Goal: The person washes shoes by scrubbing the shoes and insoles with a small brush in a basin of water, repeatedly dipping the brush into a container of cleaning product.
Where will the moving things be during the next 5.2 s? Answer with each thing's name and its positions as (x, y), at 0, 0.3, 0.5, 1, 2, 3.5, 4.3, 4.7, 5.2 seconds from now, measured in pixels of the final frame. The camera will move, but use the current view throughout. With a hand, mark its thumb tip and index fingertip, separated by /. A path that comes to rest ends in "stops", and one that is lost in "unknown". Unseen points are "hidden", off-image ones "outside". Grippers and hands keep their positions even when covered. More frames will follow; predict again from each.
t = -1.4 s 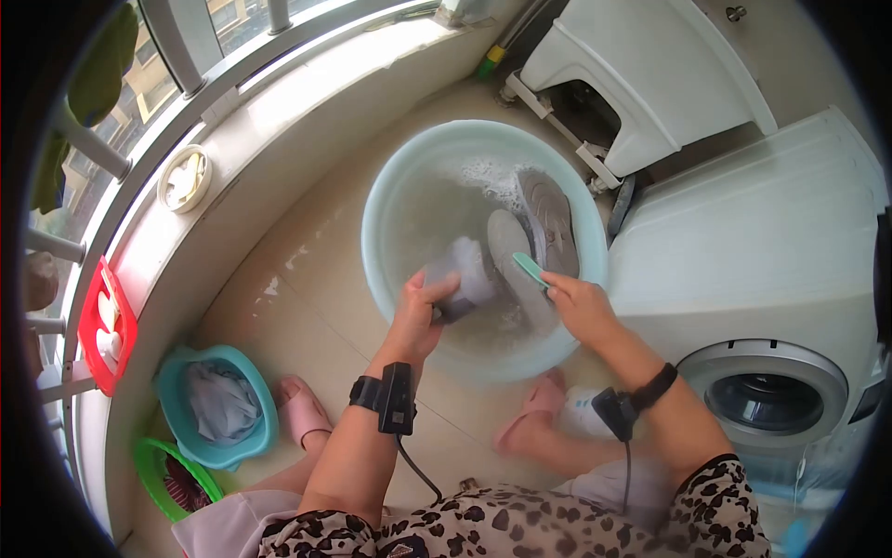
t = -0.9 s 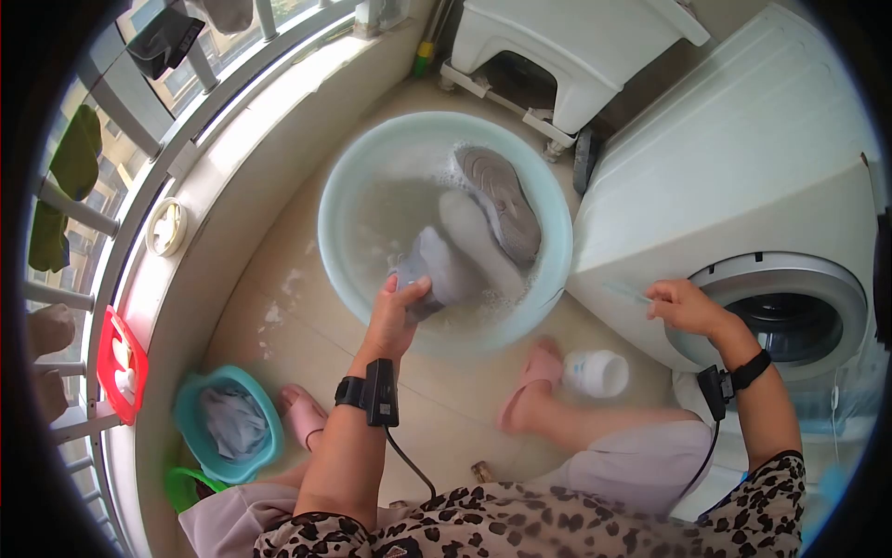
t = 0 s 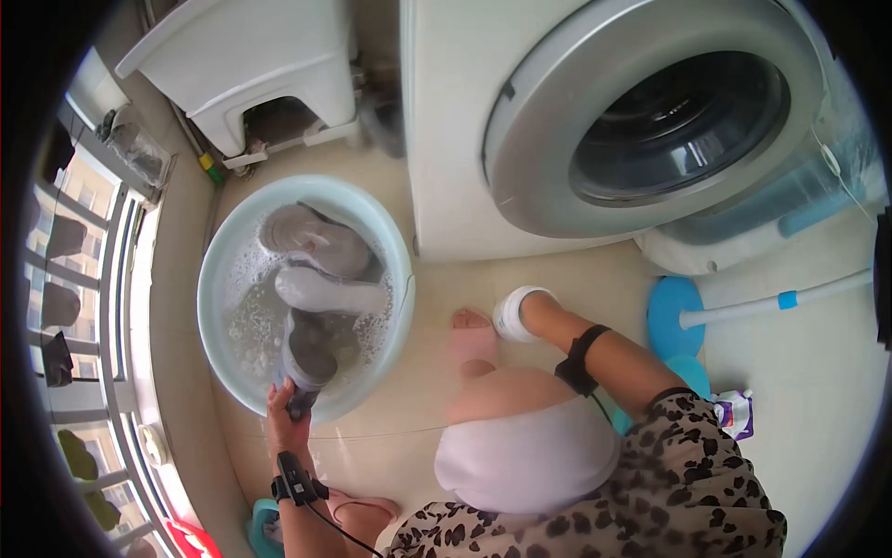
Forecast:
gray sneaker: (307, 357) (303, 361) (298, 361) (291, 361) (263, 376) (273, 372) (281, 362) (267, 381) (278, 373)
small mint green scrub brush: (510, 301) (529, 309) (539, 314) (522, 292) (249, 369) (278, 374) (280, 380) (286, 367) (253, 375)
left hand: (286, 384)/(287, 370) (283, 385)/(285, 371) (278, 387)/(281, 373) (276, 381)/(280, 366) (259, 384)/(265, 370) (274, 374)/(278, 369) (282, 365)/(287, 360) (248, 392)/(259, 380) (252, 393)/(267, 381)
right hand: (516, 330)/(515, 327) (517, 323)/(510, 323) (536, 323)/(532, 327) (576, 297)/(555, 296) (281, 388)/(263, 375) (298, 389)/(289, 374) (315, 399)/(298, 381) (320, 384)/(298, 369) (284, 402)/(263, 381)

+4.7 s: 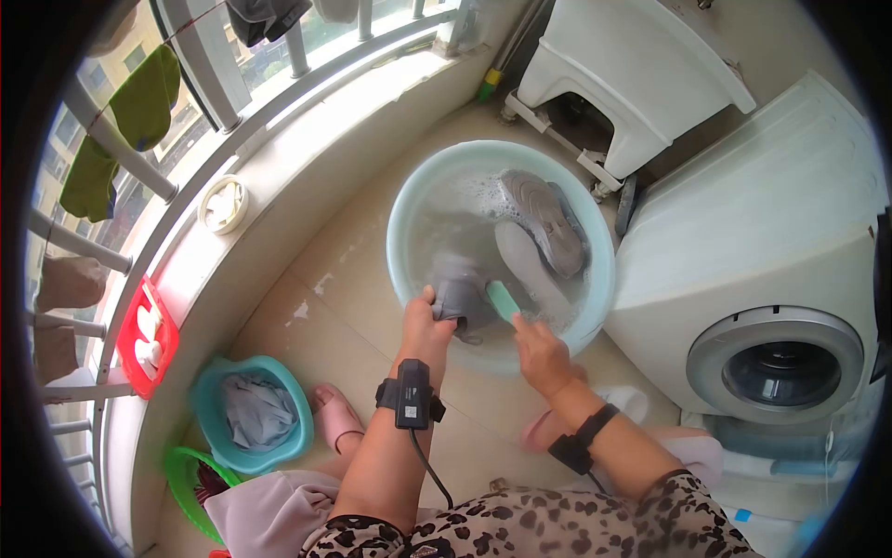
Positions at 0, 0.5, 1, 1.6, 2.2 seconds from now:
gray sneaker: (459, 293) (470, 296) (483, 301) (462, 300) (485, 311)
small mint green scrub brush: (505, 304) (481, 284) (514, 298) stops
left hand: (430, 283)/(445, 284) (432, 287)/(450, 291) (471, 308)/(467, 301) (427, 289)/(437, 291) (454, 293)/(457, 293)
right hand: (522, 341)/(518, 316) (483, 328)/(490, 297) (511, 323)/(510, 308) (521, 326)/(515, 314) (519, 321)/(518, 305)

